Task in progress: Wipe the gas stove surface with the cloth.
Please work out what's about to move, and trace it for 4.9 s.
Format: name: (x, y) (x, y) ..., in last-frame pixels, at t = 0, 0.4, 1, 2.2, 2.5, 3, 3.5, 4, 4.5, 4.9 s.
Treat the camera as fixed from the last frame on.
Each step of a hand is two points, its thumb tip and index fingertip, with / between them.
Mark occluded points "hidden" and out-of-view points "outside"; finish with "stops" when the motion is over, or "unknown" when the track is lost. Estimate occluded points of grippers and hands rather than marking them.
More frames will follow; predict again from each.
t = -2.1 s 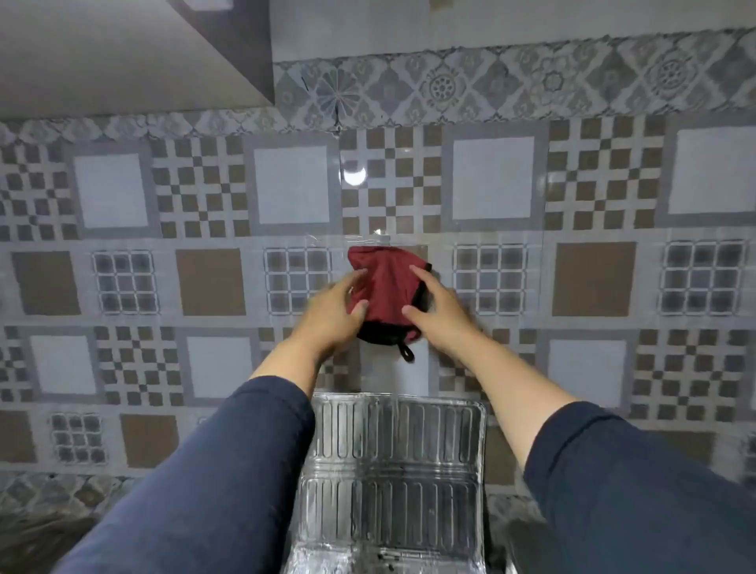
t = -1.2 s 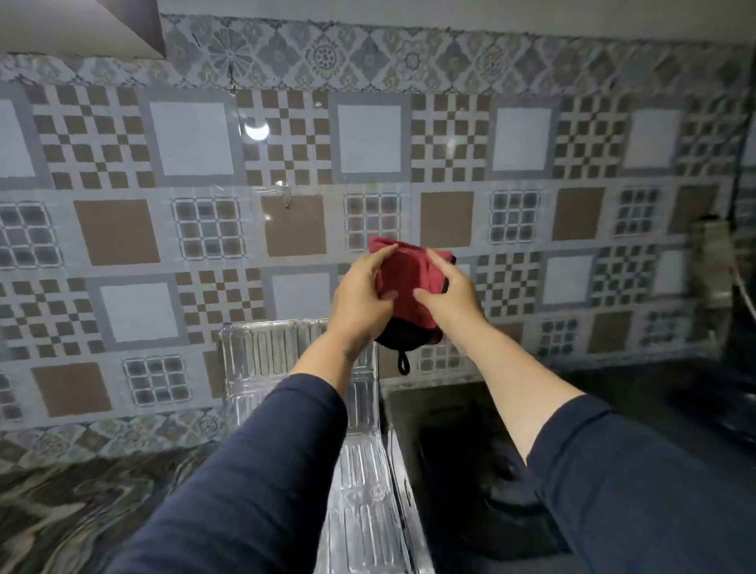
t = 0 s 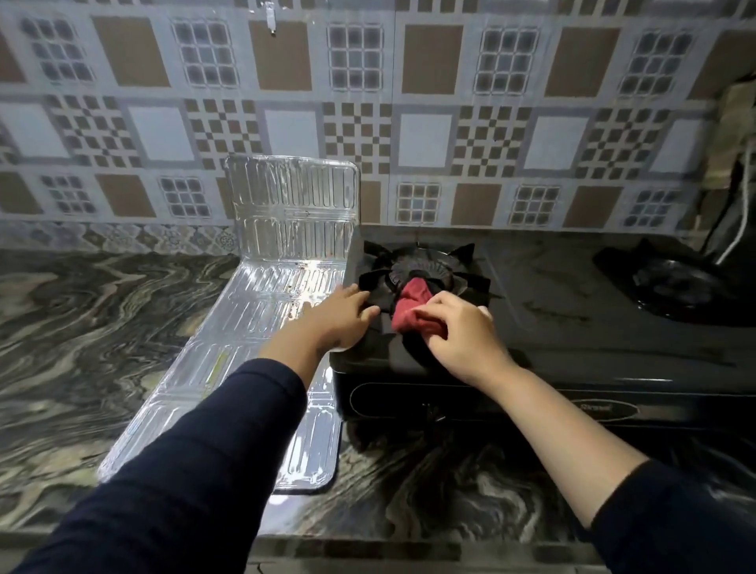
red and black cloth: (416, 308) (413, 334) (385, 331) (461, 355) (494, 361) (504, 347) (511, 303) (503, 277) (504, 268) (503, 255)
left hand: (376, 306)/(364, 288) (378, 311)/(369, 285) (358, 291)/(352, 265) (395, 328)/(381, 294) (398, 331)/(383, 294) (429, 300)/(409, 268) (462, 278)/(437, 256) (466, 268)/(430, 241) (452, 258)/(419, 232) (455, 260)/(420, 228)
right hand: (426, 329)/(408, 309) (400, 294)/(421, 270) (379, 296)/(384, 273) (434, 330)/(449, 310) (466, 339)/(474, 316) (479, 333)/(482, 302) (491, 286)/(491, 264) (489, 267)/(486, 250) (489, 258)/(491, 243) (487, 250)/(486, 236)

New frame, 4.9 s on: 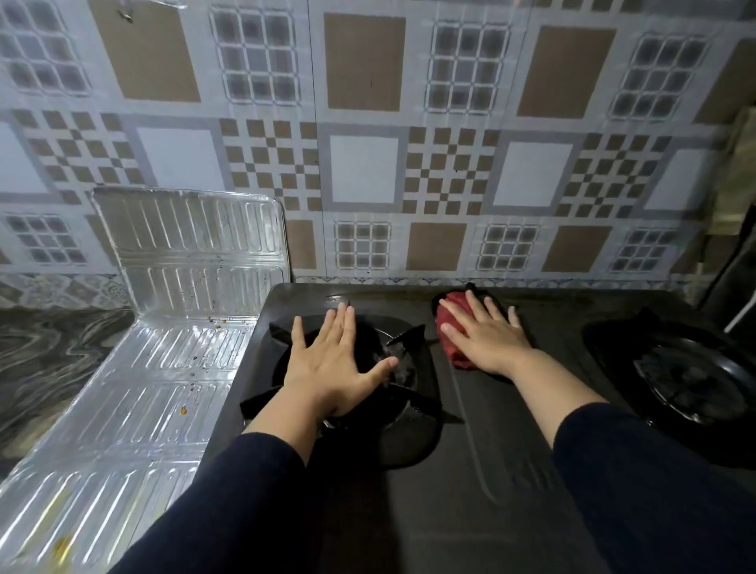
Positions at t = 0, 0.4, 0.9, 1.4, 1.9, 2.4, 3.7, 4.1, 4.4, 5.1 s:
red and black cloth: (465, 328) (430, 305) (342, 294) (333, 293) (380, 293) (451, 339) outside (741, 544) outside (595, 481)
left hand: (393, 356)/(350, 300) (380, 341)/(352, 298) (332, 337)/(291, 294) (324, 327)/(289, 291) (314, 331)/(287, 294) (316, 330)/(285, 296) (502, 440)/(469, 380) (503, 440)/(472, 380) (502, 441)/(471, 382) (514, 427)/(483, 372)
right hand: (443, 325)/(443, 300) (412, 310)/(407, 285) (316, 310)/(320, 275) (311, 302)/(319, 268) (357, 288)/(364, 269) (437, 337)/(435, 315) (750, 527)/(738, 471) (730, 530)/(729, 471) outside (581, 472)/(597, 417)

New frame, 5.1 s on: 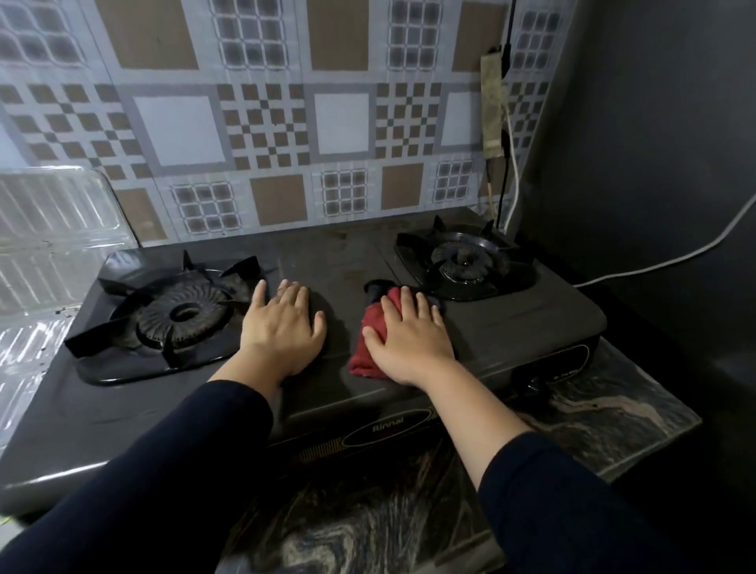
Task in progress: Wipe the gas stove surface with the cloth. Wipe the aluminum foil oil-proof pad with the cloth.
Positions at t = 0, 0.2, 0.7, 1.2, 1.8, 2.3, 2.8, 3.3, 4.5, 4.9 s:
red and black cloth: (384, 333) (371, 313) (337, 251) (345, 251) (358, 231) (421, 214) (329, 232) (306, 279) outside outside
left hand: (321, 309)/(302, 279) (333, 281)/(322, 257) (318, 269)/(305, 250) (320, 269)/(305, 250) (334, 273)/(301, 230) (332, 274)/(303, 233) (327, 271)/(295, 230) (283, 279)/(256, 248) outside outside
right hand: (368, 326)/(386, 291) (354, 309)/(352, 281) (320, 246)/(320, 233) (328, 245)/(335, 232) (339, 221)/(349, 212) (405, 202)/(435, 201) (309, 221)/(321, 214) (292, 276)/(286, 261) outside outside

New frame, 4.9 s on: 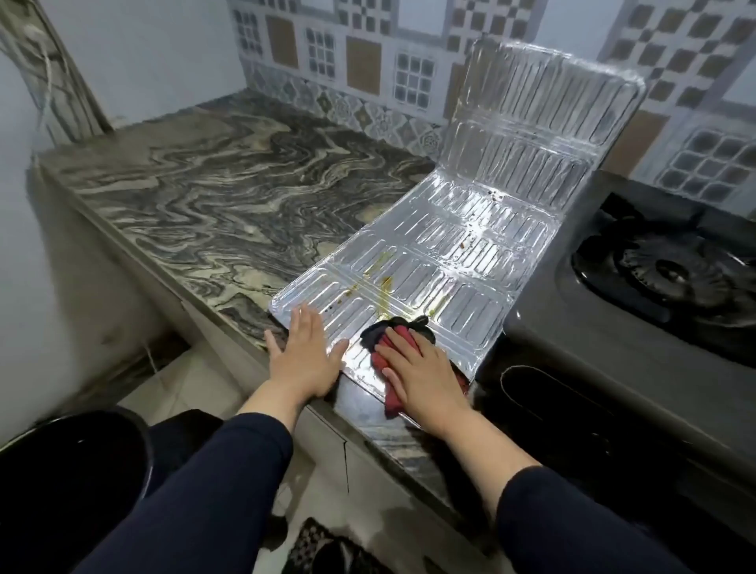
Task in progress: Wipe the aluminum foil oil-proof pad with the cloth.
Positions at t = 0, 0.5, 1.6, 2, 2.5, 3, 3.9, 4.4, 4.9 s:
red and black cloth: (404, 365) (382, 361) (367, 284) (325, 294) (379, 300) (341, 312) (414, 286) (338, 310) (332, 298)
ribbed aluminum foil pad: (463, 234) (463, 234) (454, 238) (447, 233) (436, 241) (422, 238) (426, 243) (368, 261) (363, 265)
left hand: (347, 336)/(313, 304) (343, 362)/(281, 295) (339, 358)/(283, 291) (338, 359)/(283, 292) (313, 310)/(263, 269) (304, 274)/(301, 252) (295, 268)/(293, 244) (301, 263)/(290, 241) (293, 263)/(290, 239)
right hand: (385, 367)/(380, 355) (350, 368)/(343, 339) (346, 277)/(340, 265) (299, 290)/(295, 278) (351, 290)/(357, 273) (313, 303)/(314, 288) (388, 277)/(394, 261) (312, 304)/(312, 288) (303, 291)/(307, 274)

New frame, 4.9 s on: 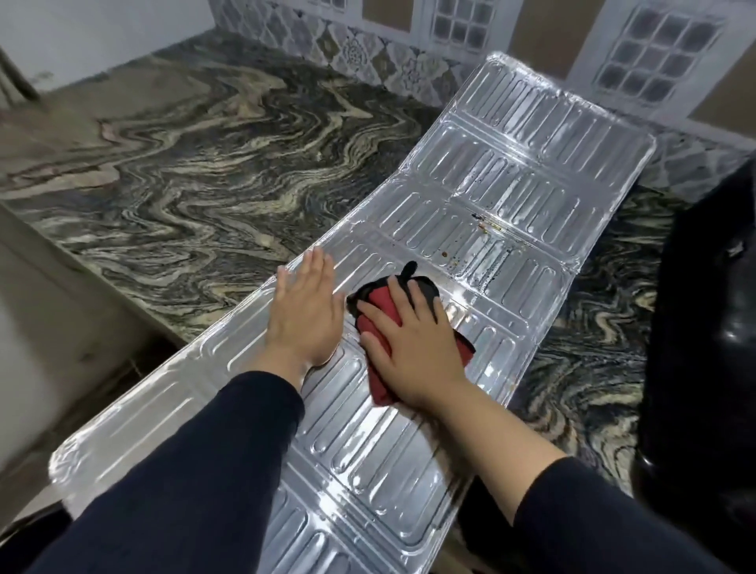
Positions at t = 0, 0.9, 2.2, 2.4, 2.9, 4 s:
red and black cloth: (403, 337) (385, 236) (422, 321) (481, 291) (537, 240) (482, 170)
ribbed aluminum foil pad: (435, 282) (431, 291) (398, 338) (401, 354) (400, 361) (400, 361)
left hand: (338, 286)/(326, 250) (340, 285)/(329, 247) (365, 274)/(355, 240) (374, 278)/(358, 241) (374, 279)/(357, 243) (404, 220)/(378, 193)
right hand: (364, 332)/(359, 302) (353, 228)/(349, 208) (387, 314)/(383, 279) (447, 282)/(450, 253) (507, 228)/(515, 209) (457, 157)/(454, 146)

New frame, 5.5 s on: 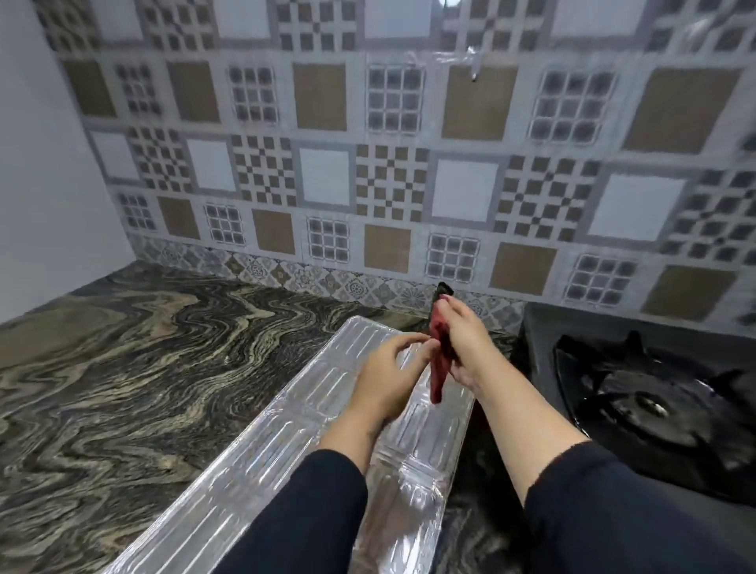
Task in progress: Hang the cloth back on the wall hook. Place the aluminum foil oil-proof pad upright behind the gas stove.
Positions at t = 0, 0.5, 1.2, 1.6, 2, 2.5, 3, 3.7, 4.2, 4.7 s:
red and black cloth: (441, 341) (543, 197) (545, 104) (491, 73) (483, 99) (492, 86) hidden hidden hidden hidden
ribbed aluminum foil pad: (331, 479) (331, 479) (331, 479) (331, 479) (331, 479) (331, 479) (331, 479) (287, 573) outside outside
left hand: (442, 344)/(439, 346) (510, 170)/(527, 153) (517, 87)/(532, 67) (471, 78)/(473, 36) (463, 97)/(466, 68) (382, 207)/(393, 203) (191, 501)/(189, 483) outside/(143, 542) outside/(96, 498) outside
right hand: (440, 302)/(436, 295) (534, 192)/(537, 149) (538, 90)/(536, 65) (493, 54)/(494, 40) (490, 88)/(490, 65) (418, 213)/(410, 202) (268, 488)/(248, 478) (203, 541)/(174, 520) (153, 539)/(121, 496) (152, 377)/(99, 359)

